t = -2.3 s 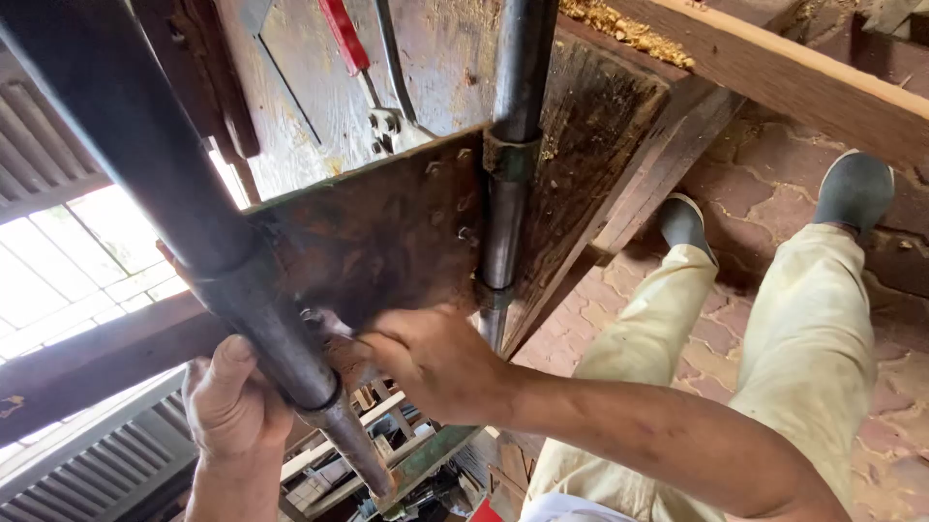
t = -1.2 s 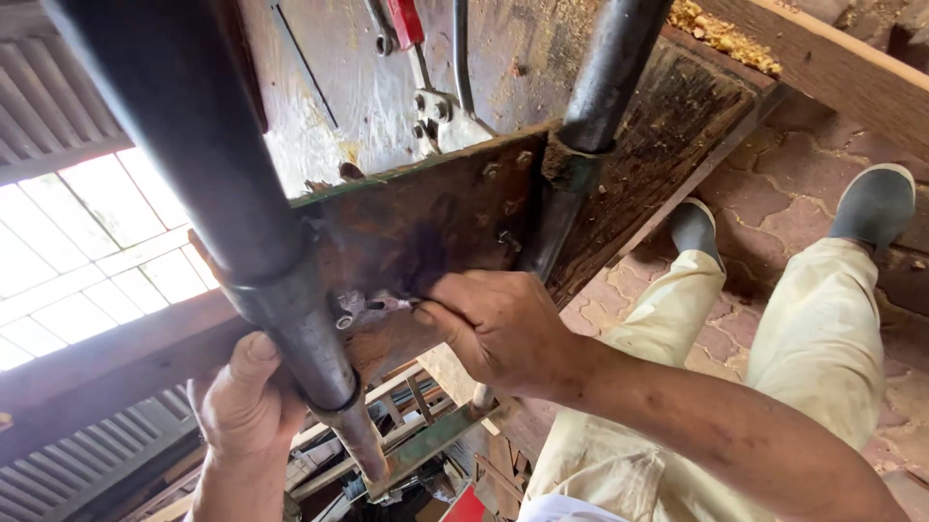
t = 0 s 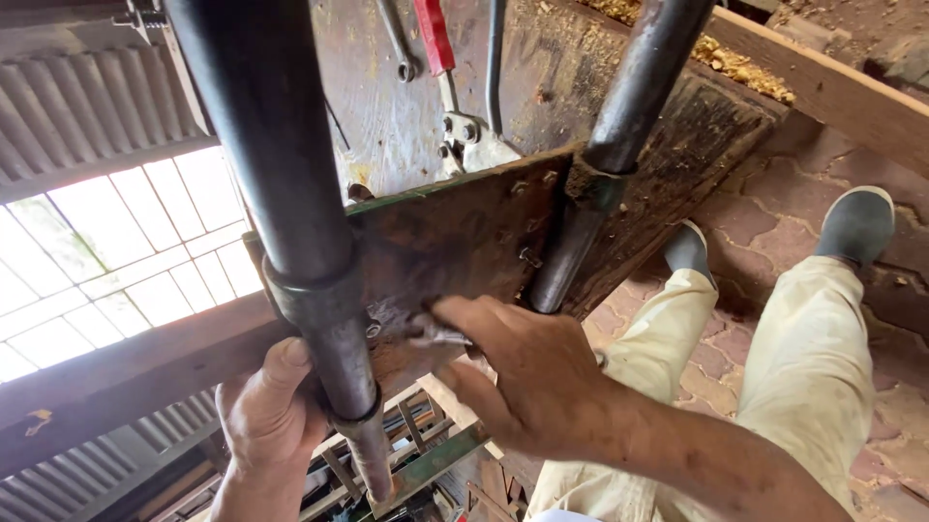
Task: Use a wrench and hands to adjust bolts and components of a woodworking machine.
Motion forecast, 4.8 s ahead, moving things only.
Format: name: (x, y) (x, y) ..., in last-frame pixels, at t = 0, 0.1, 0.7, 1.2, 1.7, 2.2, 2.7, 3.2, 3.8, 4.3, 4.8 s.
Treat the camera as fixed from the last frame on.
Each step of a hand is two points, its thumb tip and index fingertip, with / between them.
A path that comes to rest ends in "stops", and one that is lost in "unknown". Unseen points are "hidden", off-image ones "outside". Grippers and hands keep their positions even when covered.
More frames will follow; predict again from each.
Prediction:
silver combination wrench: (501, 348) (508, 337) (479, 302) (479, 299) (478, 329) (473, 290) (466, 313) (479, 272) (475, 317) (486, 280) (462, 342)
small steel nut on a bolt: (376, 310) (376, 310) (376, 310) (381, 310) (373, 307) (375, 305) (379, 309) (377, 307) (389, 316) (381, 316) (385, 330)
left hand: (293, 351)/(324, 353) (294, 338)/(320, 332) (299, 337)/(320, 334) (301, 345)/(326, 349) (289, 340)/(317, 338) (292, 336)/(321, 330) (300, 326)/(320, 325) (300, 332)/(317, 297) (310, 344)/(321, 312) (304, 341)/(326, 332) (305, 349)/(327, 344)
right hand: (436, 361)/(445, 294) (446, 346)/(451, 348) (410, 333)/(429, 319) (396, 334)/(433, 329) (427, 315)/(428, 319) (381, 331)/(427, 325) (406, 312)/(413, 322) (383, 331)/(423, 321) (427, 318)/(435, 323) (393, 341)/(440, 329) (395, 347)/(404, 358)

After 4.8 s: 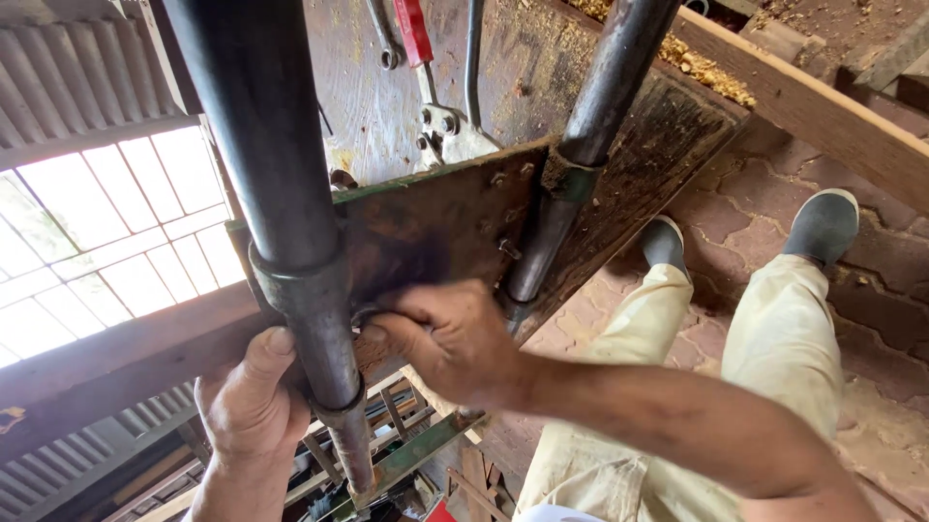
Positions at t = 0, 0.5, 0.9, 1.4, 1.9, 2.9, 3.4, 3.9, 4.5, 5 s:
silver combination wrench: (433, 328) (453, 281) (445, 303) (462, 273) (427, 336) (454, 265) (406, 327) (421, 310) (440, 287) (449, 273)
small steel nut on a bolt: (357, 316) (353, 302) (354, 312) (355, 301) (357, 325) (352, 297) (348, 280) (352, 281) (354, 281) (352, 289)
left hand: (275, 335)/(298, 329) (272, 332)/(291, 315) (276, 341)/(296, 336) (268, 334)/(285, 325) (272, 358)/(295, 357) (276, 322)/(298, 306) (269, 294)/(308, 288) (272, 301)/(291, 273) (274, 301)/(291, 272) (276, 308)/(289, 279)
right hand: (365, 332)/(376, 344) (371, 321)/(409, 310) (369, 340)/(404, 338) (385, 306)/(411, 300) (383, 338)/(385, 344) (376, 323)/(387, 308) (366, 304)/(351, 299) (366, 308)/(360, 308) (397, 282)/(402, 289) (369, 305)/(391, 298)

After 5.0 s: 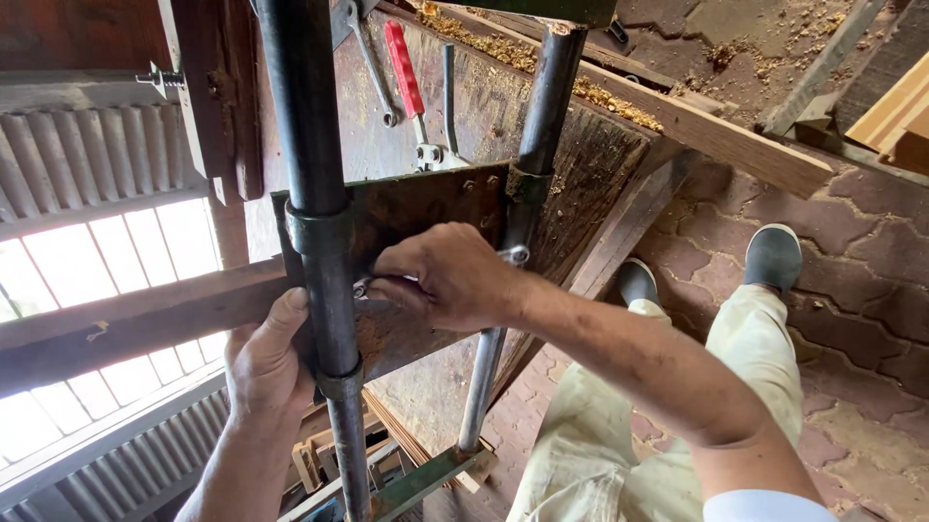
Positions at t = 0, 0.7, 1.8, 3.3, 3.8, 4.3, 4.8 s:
silver combination wrench: (441, 271) (446, 268) (453, 276) (431, 326) (458, 265) (465, 316) (457, 294)
small steel nut on a bolt: (360, 289) (364, 290) (374, 295) (378, 299) (373, 297) (375, 303) (371, 309)
left hand: (298, 298)/(307, 282) (297, 300)/(307, 285) (302, 308)/(321, 300) (312, 306)/(330, 299) (299, 313)/(319, 305) (309, 318)/(327, 314) (300, 319)/(327, 314)
right hand: (376, 296)/(393, 295) (379, 287)/(386, 283) (391, 293)/(395, 283) (397, 307)/(383, 320) (391, 301)/(403, 288) (431, 300)/(419, 317) (385, 315)/(402, 316)

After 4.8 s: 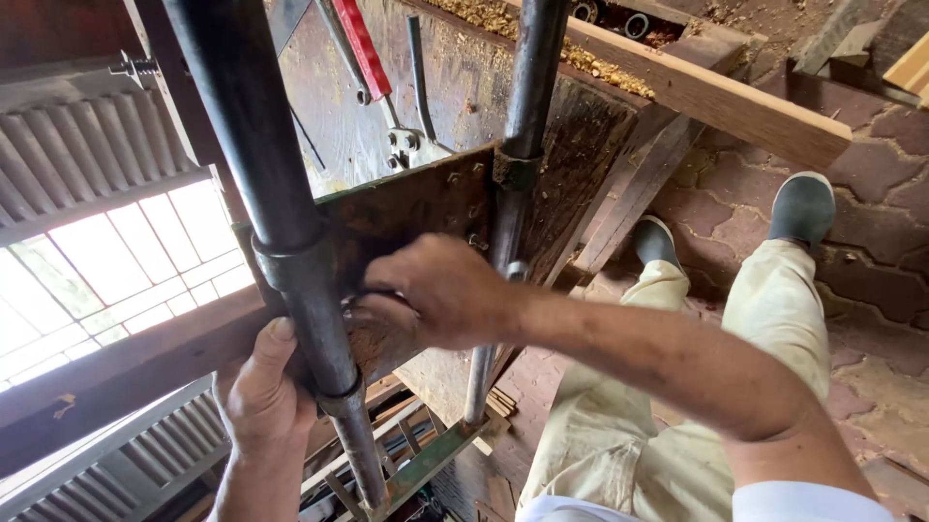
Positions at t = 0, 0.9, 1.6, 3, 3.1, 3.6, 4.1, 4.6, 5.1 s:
silver combination wrench: (436, 290) (412, 315) (439, 248) (396, 315) (398, 314) (419, 299) (419, 283) (407, 315) (434, 275)
left hand: (278, 327)/(306, 318) (276, 326)/(297, 319) (271, 329)/(286, 312) (262, 321)/(288, 312) (268, 330)/(300, 326) (256, 319)/(277, 294) (272, 305)/(300, 291) (270, 307)/(297, 287) (285, 304)/(307, 290)
right hand: (360, 319)/(380, 316) (351, 325)/(369, 334) (362, 303)/(391, 290) (354, 307)/(340, 294) (354, 313)/(346, 294) (375, 294)/(368, 283) (346, 299)/(358, 290) (368, 287)/(364, 316) (355, 304)/(365, 296)

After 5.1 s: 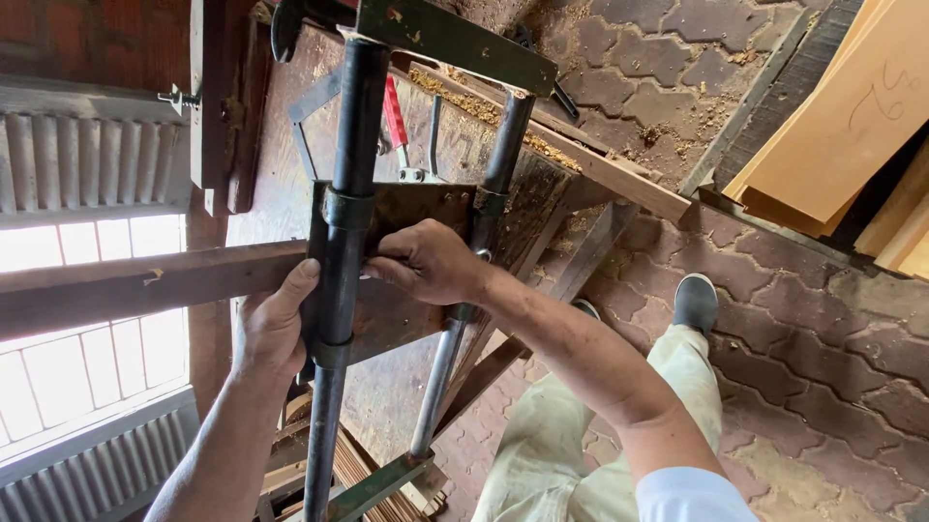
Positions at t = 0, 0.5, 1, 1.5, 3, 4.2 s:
silver combination wrench: (427, 262) (411, 283) (396, 281) (412, 257) (378, 300) (393, 287)
left hand: (311, 268)/(323, 267) (299, 261)/(303, 253) (296, 260)/(306, 261) (304, 258)/(308, 250) (294, 257)/(305, 260) (296, 259)/(304, 259)
right hand: (367, 273)/(372, 273) (382, 268)/(380, 281) (354, 268)/(351, 278) (362, 257)/(366, 261) (347, 279)/(341, 293) (346, 287)/(360, 276)

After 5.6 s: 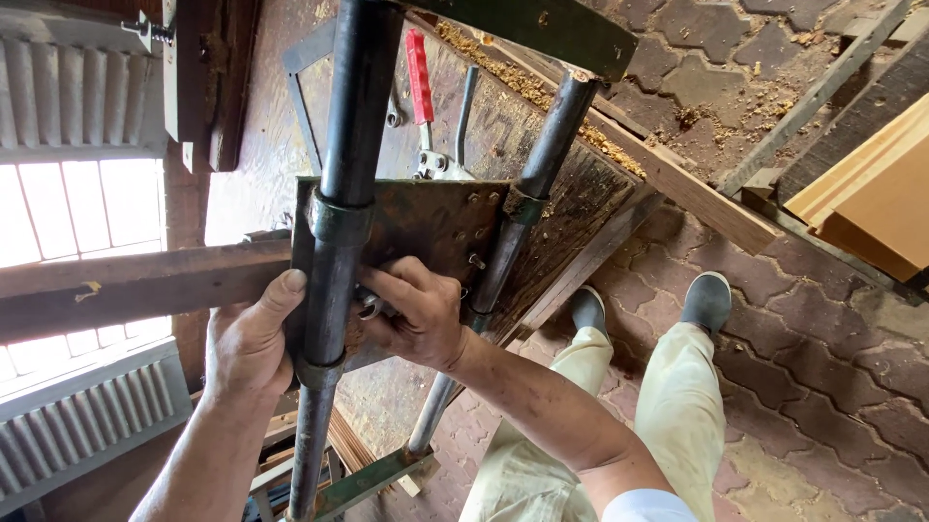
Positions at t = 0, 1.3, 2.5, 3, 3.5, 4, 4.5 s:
silver combination wrench: (411, 300) (423, 311) (465, 256) (431, 321) (460, 281) (436, 313) (458, 288)
small steel nut on a bolt: hidden hidden (382, 284) (375, 298) (381, 287) (375, 298) (372, 299)
left hand: (295, 278)/(309, 271) (313, 297)/(316, 277) (305, 302)/(315, 289) (309, 299)/(311, 282) (301, 303)/(310, 291) (307, 297)/(308, 280) (295, 306)/(312, 309)
right hand: (351, 304)/(367, 266) (382, 307)/(387, 279) (393, 288)/(418, 277) (397, 301)/(386, 314) (412, 287)/(423, 282) (394, 301)/(399, 314) (405, 294)/(421, 298)

